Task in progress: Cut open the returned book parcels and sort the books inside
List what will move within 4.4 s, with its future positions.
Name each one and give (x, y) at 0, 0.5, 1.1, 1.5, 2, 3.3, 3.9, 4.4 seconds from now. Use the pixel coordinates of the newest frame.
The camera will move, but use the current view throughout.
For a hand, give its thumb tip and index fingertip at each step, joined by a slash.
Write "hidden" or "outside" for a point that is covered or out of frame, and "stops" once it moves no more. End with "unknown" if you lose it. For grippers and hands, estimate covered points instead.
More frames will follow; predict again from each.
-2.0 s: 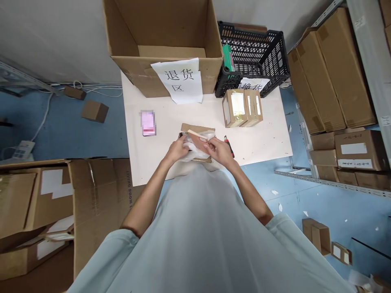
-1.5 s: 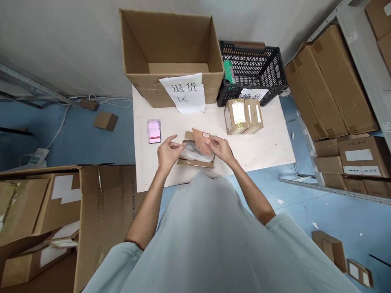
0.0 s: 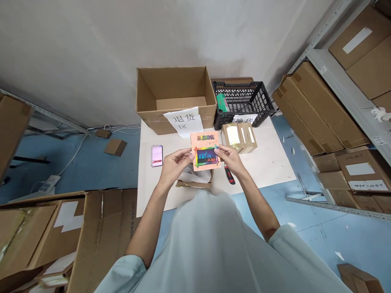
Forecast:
small orange book: (205, 151) (204, 154) (201, 153) (203, 149) (202, 151) (200, 91) (197, 103) (197, 103)
open cardboard box with white padding: (195, 176) (195, 176) (195, 176) (195, 176) (195, 176) (195, 176) (193, 173) (246, 189)
left hand: (195, 156)/(192, 149) (188, 154)/(191, 156) (189, 158)/(190, 157) (189, 154)/(188, 157) (179, 143)/(185, 147) (170, 100)/(170, 97) (182, 168)/(183, 176) (230, 178)/(229, 177)
right hand: (214, 150)/(209, 149) (213, 151)/(207, 151) (214, 155)/(211, 154) (211, 152)/(213, 156) (211, 138)/(206, 148) (203, 110)/(205, 106) (210, 170)/(210, 170) (260, 200)/(258, 193)

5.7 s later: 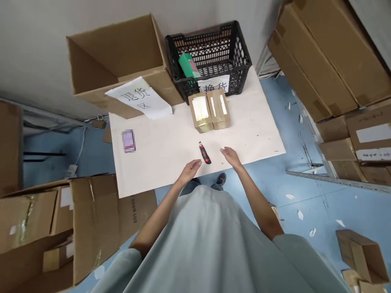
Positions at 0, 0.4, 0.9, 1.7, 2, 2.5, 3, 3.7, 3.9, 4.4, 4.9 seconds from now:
cardboard parcel with yellow tape: (201, 112) (202, 111) (181, 120) (151, 144) (135, 141) (149, 145) (159, 149) (169, 155) (169, 156) (160, 158) (163, 159)
left hand: (204, 162)/(203, 161) (172, 163)/(177, 162) (143, 162)/(151, 159) (137, 154)/(131, 141) (139, 151)/(135, 141) (146, 153)/(141, 142) (154, 162)/(152, 155) (154, 166)/(159, 164) (159, 175)/(162, 169) (146, 164)/(151, 164) (149, 168)/(153, 167)
right hand: (219, 148)/(222, 147) (197, 125)/(207, 116) (185, 134)/(193, 123) (171, 163)/(172, 147) unknown

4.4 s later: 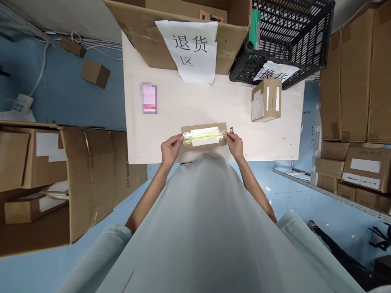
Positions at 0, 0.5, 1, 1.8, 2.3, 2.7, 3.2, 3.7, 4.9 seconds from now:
cardboard parcel with yellow tape: (204, 136) (202, 136) (215, 136) (194, 131) (195, 130) (206, 137) (206, 135) (207, 132) (205, 136)
cardboard parcel with white labels: (266, 100) (266, 100) (266, 100) (266, 100) (266, 100) (266, 100) (266, 100) (267, 99) (249, 94)
left hand: (183, 137)/(184, 137) (180, 141)/(179, 140) (209, 150)/(210, 140) (174, 137)/(173, 134) (170, 135)/(171, 136) (189, 148)/(186, 147) (184, 139)/(183, 139) (237, 119)/(238, 112) (187, 141)/(184, 136)
right hand: (223, 135)/(223, 135) (221, 136)/(222, 136) (237, 137)/(235, 139) (206, 136)/(205, 134) (203, 131)/(207, 132) (224, 143)/(223, 147) (221, 136)/(219, 142) (257, 113)/(268, 109) (229, 141)/(232, 138)

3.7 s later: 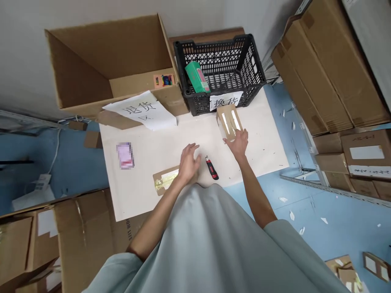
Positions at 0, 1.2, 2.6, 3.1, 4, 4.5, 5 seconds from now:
cardboard parcel with yellow tape: (171, 178) (176, 178) (155, 190) (155, 190) (166, 186) (171, 182) (172, 182)
cardboard parcel with white labels: (230, 123) (211, 125) stops
red and black utility knife: (212, 168) (210, 166) (153, 193) (150, 193) (193, 178) (198, 174) (200, 174)
left hand: (199, 155)/(200, 147) (162, 187)/(161, 181) (152, 194)/(155, 185) stops
right hand: (224, 138)/(234, 131) (210, 171)/(213, 166) (158, 195)/(164, 186) (162, 191)/(159, 186) (204, 176)/(198, 175) stops

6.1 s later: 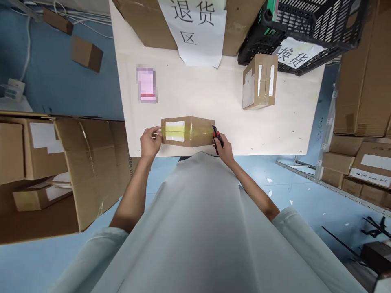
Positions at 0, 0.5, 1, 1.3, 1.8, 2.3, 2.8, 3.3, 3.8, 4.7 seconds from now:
cardboard parcel with yellow tape: (188, 131) (201, 128) (198, 130) (198, 131) (198, 130) (199, 131) (200, 132) (200, 128) (202, 130) (201, 133)
red and black utility knife: (217, 138) (219, 133) (203, 142) (191, 140) (188, 138) (189, 149) (209, 146) (227, 138) (222, 131) (221, 150)
left hand: (160, 134)/(162, 128) (186, 135)/(188, 131) (186, 121)/(188, 118) (186, 123)/(189, 121) (187, 122)/(189, 120) (184, 122)/(188, 120) (183, 122)/(186, 120) (212, 132)/(214, 131) (216, 134)/(218, 131) (214, 137)/(216, 136)
right hand: (217, 137)/(214, 133) (217, 135)/(216, 129) (199, 144)/(200, 135) (187, 143)/(190, 132) (184, 139)/(189, 131) (188, 157)/(191, 146) (208, 149)/(209, 137) (226, 142)/(223, 132) (224, 140)/(224, 127) (222, 159)/(224, 148)

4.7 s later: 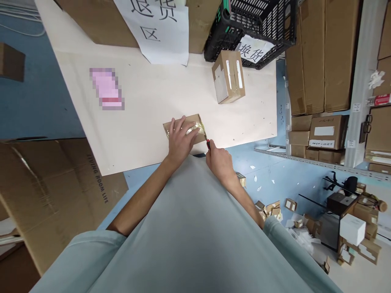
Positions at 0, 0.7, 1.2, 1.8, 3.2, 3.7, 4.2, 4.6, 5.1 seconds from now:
cardboard parcel with yellow tape: (185, 131) (153, 139) (186, 129) (188, 130) (189, 131) (185, 131) (181, 137) (176, 136) (189, 125)
red and black utility knife: (208, 144) (194, 137) (215, 136) (180, 134) (219, 127) (213, 130) (213, 137) (206, 131) (207, 120)
left hand: (199, 132)/(201, 131) (141, 149)/(128, 133) (170, 136)/(164, 125) (172, 138)/(169, 129) (174, 136)/(167, 129) (172, 136)/(162, 130) (160, 137)/(151, 131) (154, 139)/(151, 134) (169, 123)/(169, 117)
right hand: (211, 152)/(210, 141) (191, 133)/(193, 135) (213, 132)/(213, 133) (182, 136)/(183, 133) (225, 127)/(221, 128) (215, 131)/(209, 131) (212, 137)/(206, 136) (205, 131)/(200, 130) (208, 121)/(205, 117)

